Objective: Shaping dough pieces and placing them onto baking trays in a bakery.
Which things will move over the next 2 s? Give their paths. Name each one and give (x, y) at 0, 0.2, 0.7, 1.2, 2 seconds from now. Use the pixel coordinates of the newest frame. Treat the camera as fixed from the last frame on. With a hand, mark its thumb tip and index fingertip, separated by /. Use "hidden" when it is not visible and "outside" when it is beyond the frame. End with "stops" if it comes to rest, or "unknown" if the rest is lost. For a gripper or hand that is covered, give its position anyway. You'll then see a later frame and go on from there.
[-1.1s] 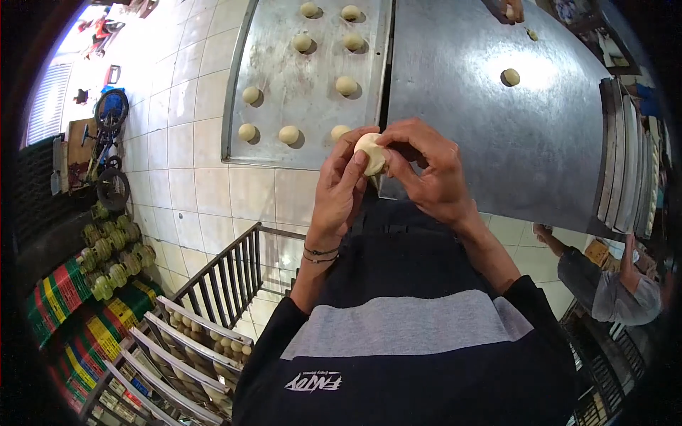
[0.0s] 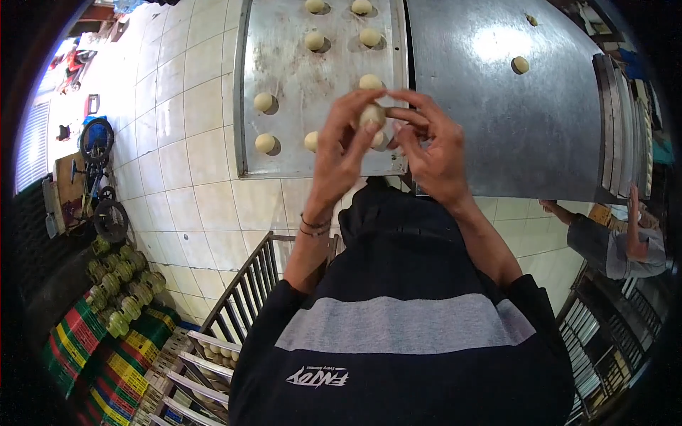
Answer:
round pale dough ball: (372, 117) (312, 84) (324, 89) (333, 93) hidden
round pale dough ball: (519, 65) (519, 65) (519, 65) (518, 64) (502, 114)
left hand: (373, 123)/(372, 91) (329, 92)/(305, 72) (333, 105)/(314, 81) (423, 158)/(413, 135) (457, 173)/(442, 144)
right hand: (399, 127)/(391, 108) (414, 136)/(407, 103) (496, 147)/(490, 137) (517, 53)/(519, 40) (492, 123)/(495, 116)

